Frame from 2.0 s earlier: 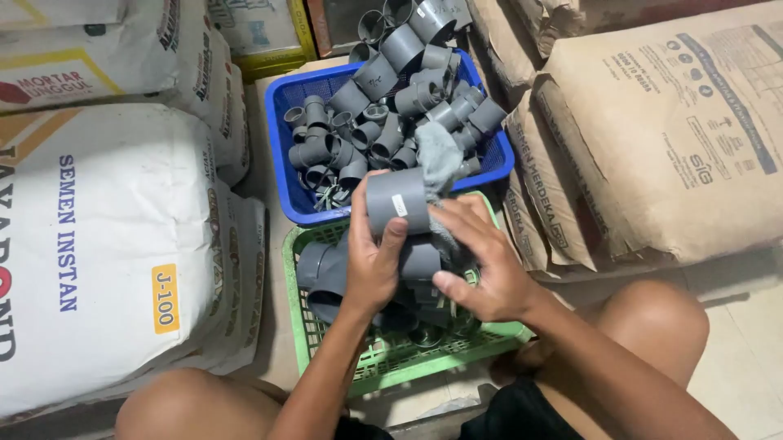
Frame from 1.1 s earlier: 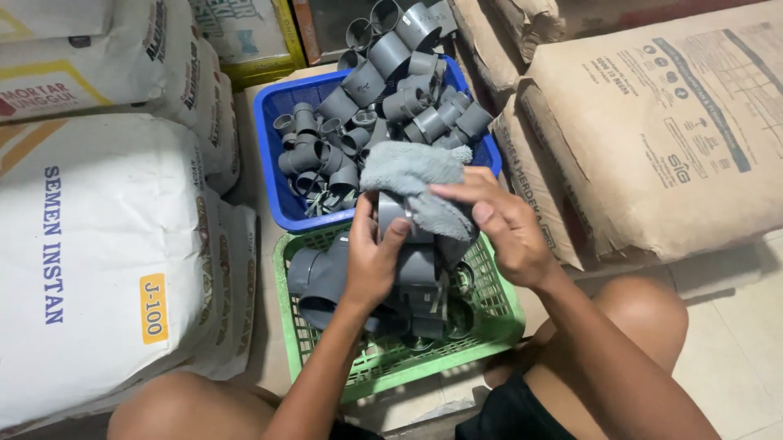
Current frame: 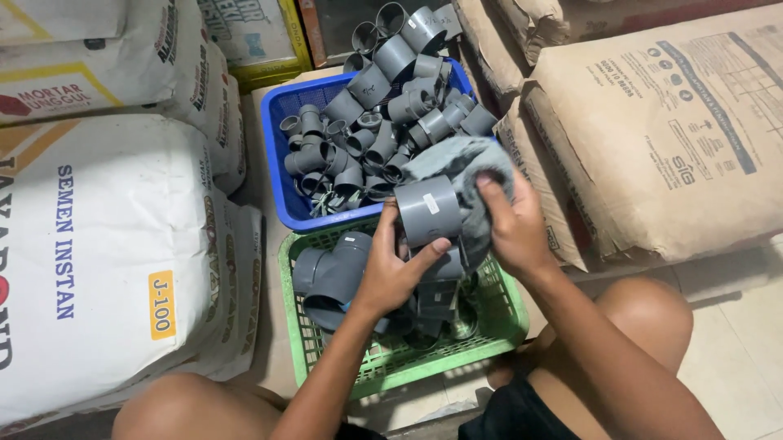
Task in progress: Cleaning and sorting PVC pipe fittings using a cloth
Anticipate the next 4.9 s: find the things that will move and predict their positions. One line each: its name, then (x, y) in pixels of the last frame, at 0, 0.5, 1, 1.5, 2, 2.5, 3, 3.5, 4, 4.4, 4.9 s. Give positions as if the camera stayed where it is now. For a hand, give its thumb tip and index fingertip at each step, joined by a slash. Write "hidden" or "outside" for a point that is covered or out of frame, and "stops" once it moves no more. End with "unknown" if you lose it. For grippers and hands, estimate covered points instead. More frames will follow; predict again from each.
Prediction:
tied bunch of gray PVC couplings: (431, 232) (417, 275) (448, 249) (427, 245) (394, 231) (424, 242) (393, 260) (399, 249) (421, 243) (439, 226) (403, 226)
gray-blue cloth: (471, 174) (401, 197) (464, 199) (460, 194) (459, 207) (486, 164) (407, 211) (438, 211) (452, 201) (481, 208) (448, 219)
left hand: (455, 243)/(424, 196) (410, 214)/(394, 189) (459, 268)/(451, 228) (441, 249)/(395, 169) (436, 224)/(381, 179) (397, 230)/(397, 195) (341, 226)/(361, 218) (373, 224)/(409, 205) (403, 225)/(398, 186) (419, 237)/(395, 169) (393, 214)/(391, 174)
right hand: (479, 175)/(466, 174) (433, 268)/(405, 215) (496, 202)/(456, 167) (452, 228)/(459, 167) (500, 225)/(474, 220) (512, 197)/(523, 128) (468, 263)/(431, 200) (488, 232)/(439, 195) (440, 277)/(435, 198) (432, 233)/(443, 200) (442, 229)/(452, 168)

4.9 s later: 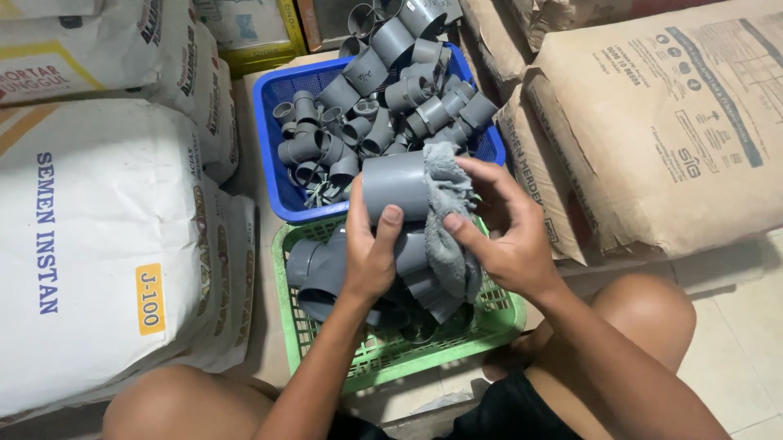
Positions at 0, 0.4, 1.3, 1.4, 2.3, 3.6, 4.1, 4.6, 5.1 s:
tied bunch of gray PVC couplings: (404, 220) (421, 236) (421, 235) (407, 230) (446, 236) (447, 241) (450, 239) (480, 228) (525, 187)
gray-blue cloth: (450, 214) (461, 240) (459, 214) (451, 205) (406, 211) (401, 196) (260, 164) (238, 229) (221, 278)
left hand: (394, 208)/(391, 165) (423, 223)/(410, 178) (426, 237)/(408, 193) (411, 225)/(397, 189) (461, 255)/(434, 193) (401, 210)/(396, 187) (155, 159)/(152, 138) unknown
right hand: (444, 224)/(456, 161) (462, 240)/(439, 202) (501, 213)/(453, 186) (477, 206)/(463, 140) (437, 260)/(456, 174) (442, 252)/(453, 179) (453, 252)/(456, 187) (486, 243)/(484, 172) (566, 189)/(545, 127)

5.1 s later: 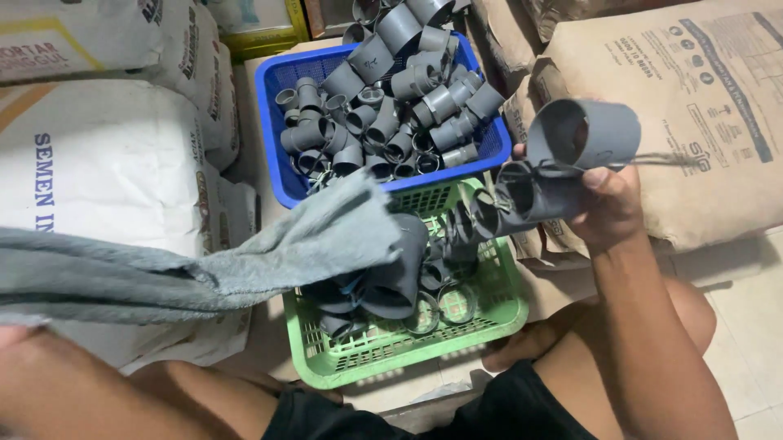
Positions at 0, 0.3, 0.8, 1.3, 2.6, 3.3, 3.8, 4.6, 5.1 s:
tied bunch of gray PVC couplings: (544, 177) (533, 181) (505, 168) (441, 220) (499, 198) (452, 216) (421, 204) (422, 209) (389, 190)
gray-blue cloth: (226, 263) (272, 180) (367, 249) (384, 205) (377, 193) (344, 239) (538, 142) (475, 223) (441, 231)
left hand: outside (223, 171)/(219, 131) (458, 229)/(435, 171) (374, 198)/(398, 177) (355, 166)/(361, 153) (458, 229)/(425, 164) (370, 183)/(440, 162) (414, 191)/(420, 178) (352, 180)/(388, 164)
right hand: (588, 181)/(567, 116) (569, 192)/(550, 97) (529, 156)/(510, 158) (425, 227)/(444, 153) (512, 203)/(496, 114) (469, 185)/(465, 159) (565, 141)/(566, 139) (454, 244)/(448, 206) (415, 271)/(421, 226)

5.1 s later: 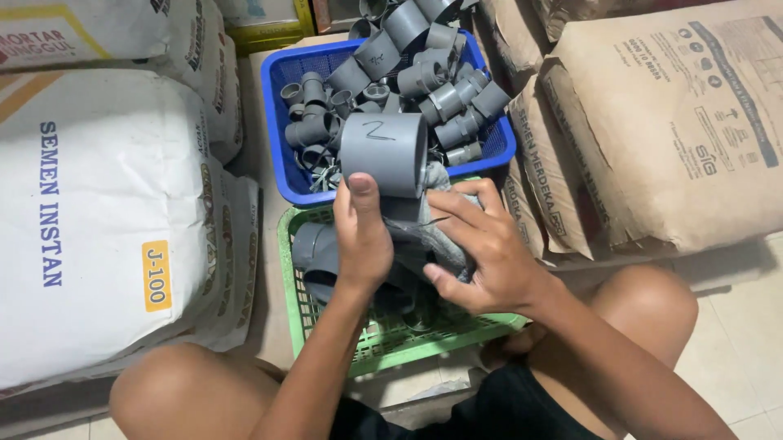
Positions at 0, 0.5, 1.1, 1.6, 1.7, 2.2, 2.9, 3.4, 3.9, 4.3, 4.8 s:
tied bunch of gray PVC couplings: (391, 189) (357, 212) (378, 237) (394, 181) (421, 193) (435, 239) (328, 176) (271, 184) (333, 208) (378, 218) (398, 199)
gray-blue cloth: (443, 230) (492, 194) (444, 218) (452, 175) (471, 163) (463, 155) (401, 223) (418, 183) (473, 166) (437, 204) (438, 187)
left hand: (354, 179)/(390, 163) (243, 157)/(361, 114) (259, 166)/(355, 124) (359, 176)/(409, 150) (396, 169)/(398, 149) (411, 182)/(421, 177) (277, 158)/(331, 147) (154, 157)/(201, 118) (249, 163)/(340, 145) (327, 146)/(359, 118) (401, 162)/(355, 143)
right hand: (417, 270)/(422, 225) (521, 168)/(516, 144) (478, 239)/(447, 223) (428, 246)/(458, 181) (427, 230)/(487, 128) (465, 170)/(456, 136) (409, 274)/(386, 230) (442, 240)/(429, 201) (524, 163)/(499, 181) (422, 234)/(421, 208) (428, 229)/(435, 160)

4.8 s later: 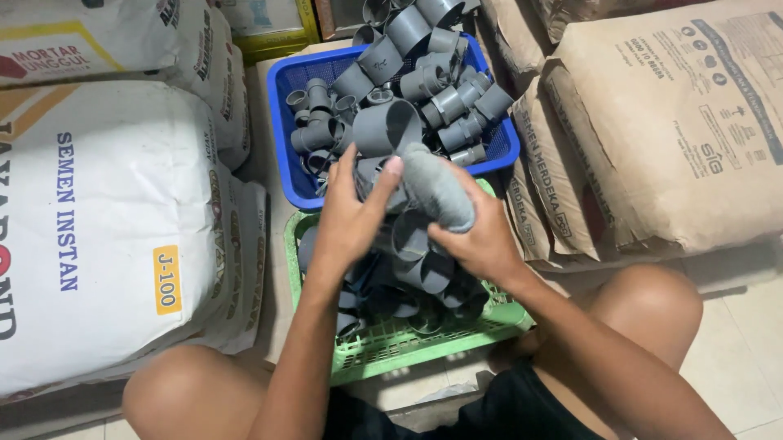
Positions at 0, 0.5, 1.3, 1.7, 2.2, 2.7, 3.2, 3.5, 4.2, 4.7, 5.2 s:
tied bunch of gray PVC couplings: (398, 202) (380, 206) (380, 193) (340, 178) (306, 183) (379, 228) (407, 222) (422, 197) (390, 172) (336, 146) (329, 164)
gray-blue cloth: (437, 189) (480, 163) (475, 156) (427, 213) (446, 210) (458, 254) (458, 254) (458, 254) (444, 235) (499, 163) (413, 230)
left hand: (400, 165)/(355, 147) (349, 159)/(368, 145) (323, 148)/(381, 131) (287, 155)/(321, 109) (221, 140)/(267, 110) (355, 170)/(423, 139) (369, 158)/(424, 136) (403, 186)/(389, 157) (424, 232)/(394, 173) (356, 156)/(335, 134) (267, 151)/(329, 126)
right hand: (427, 231)/(434, 162) (478, 187)/(491, 112) (481, 201)/(501, 119) (433, 256)/(422, 218) (487, 228)/(450, 185) (444, 319)/(412, 206) (433, 297)/(415, 239) (424, 241)/(423, 207) (438, 278)/(430, 196) (505, 199)/(506, 115) (414, 251)/(394, 239)

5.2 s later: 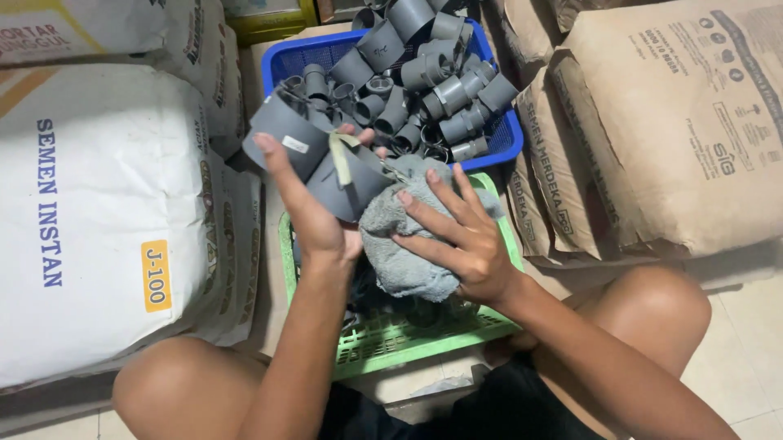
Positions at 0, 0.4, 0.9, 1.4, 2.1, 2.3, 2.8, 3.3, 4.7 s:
tied bunch of gray PVC couplings: (328, 161) (282, 169) (340, 162) (267, 171) (354, 171) (406, 141) (362, 154) (333, 168) (290, 198)
gray-blue cloth: (416, 232) (470, 172) (408, 234) (418, 172) (428, 258) (460, 231) (497, 174) (447, 216) (453, 241)
left hand: (261, 147)/(328, 120) (195, 146)/(262, 101) (310, 158)/(372, 140) (122, 156)/(189, 93) (292, 147)/(376, 130) (413, 186)/(383, 121) (360, 153)/(388, 138) (335, 128)/(362, 130) (160, 147)/(225, 117)
right hand: (416, 254)/(396, 240) (445, 224)/(447, 172) (396, 285)/(380, 242) (432, 227)/(429, 205) (419, 295)/(412, 199) (436, 231)/(437, 194) (488, 177)/(543, 104) (450, 280)/(441, 171) (499, 283)/(460, 236)

